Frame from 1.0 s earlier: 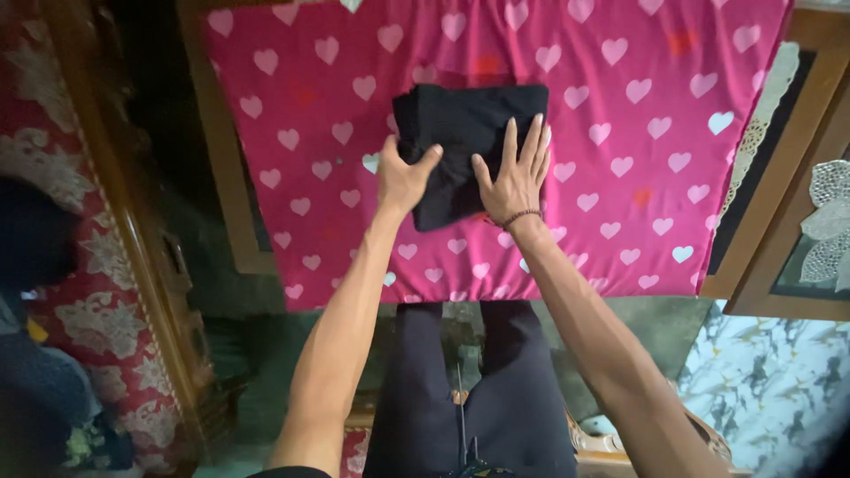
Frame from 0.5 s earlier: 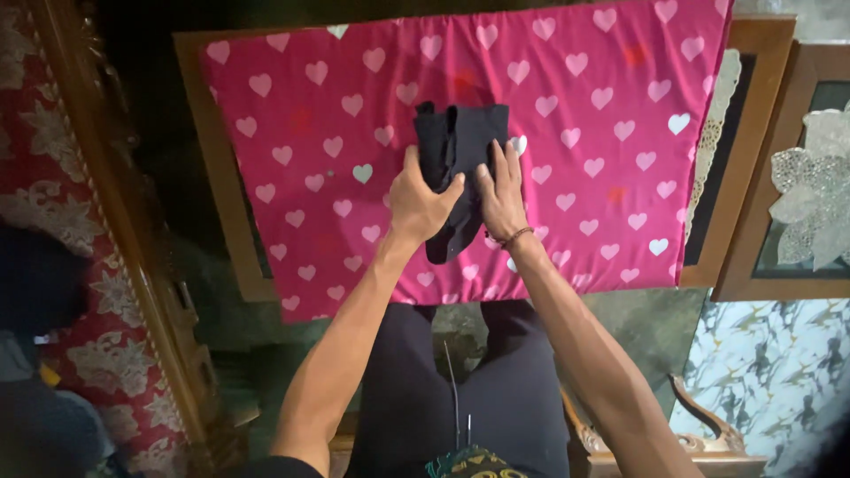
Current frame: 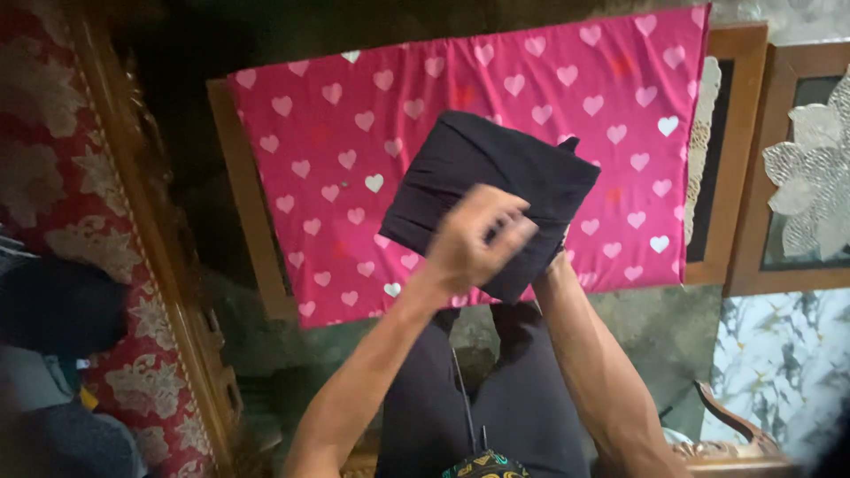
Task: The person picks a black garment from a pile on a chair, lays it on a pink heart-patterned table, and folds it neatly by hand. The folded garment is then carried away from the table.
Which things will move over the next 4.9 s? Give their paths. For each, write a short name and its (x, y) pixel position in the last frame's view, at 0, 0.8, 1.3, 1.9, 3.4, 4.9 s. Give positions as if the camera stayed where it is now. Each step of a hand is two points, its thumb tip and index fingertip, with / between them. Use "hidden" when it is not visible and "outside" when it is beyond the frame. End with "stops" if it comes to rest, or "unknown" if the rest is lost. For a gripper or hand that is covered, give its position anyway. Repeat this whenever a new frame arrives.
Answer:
folded black garment: (489, 193) (616, 282) outside outside outside outside
left hand: (524, 224)/(519, 206) (537, 224)/(557, 227) outside outside outside outside
right hand: (545, 172)/(489, 166) (770, 284)/(679, 246) outside outside outside outside

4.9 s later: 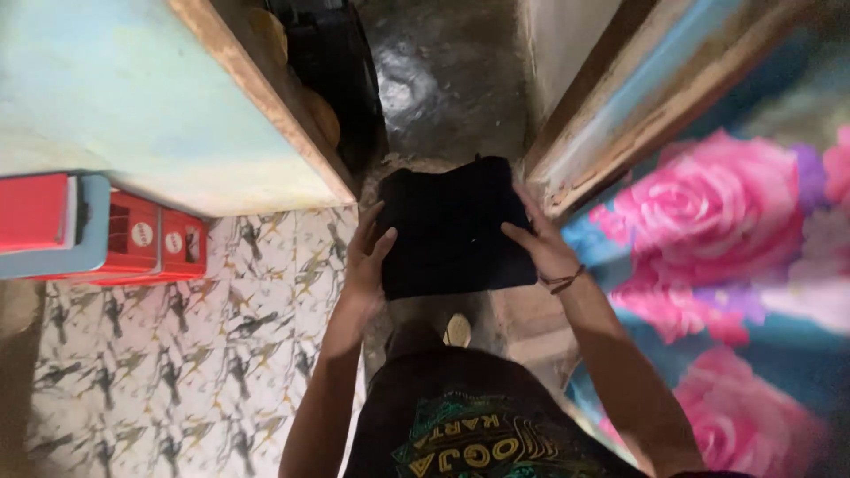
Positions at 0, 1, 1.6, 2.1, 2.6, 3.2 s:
folded black garment: (454, 228) outside outside outside outside outside
left hand: (394, 233)/(384, 206) outside outside outside outside outside
right hand: (504, 228)/(513, 184) outside outside outside outside outside

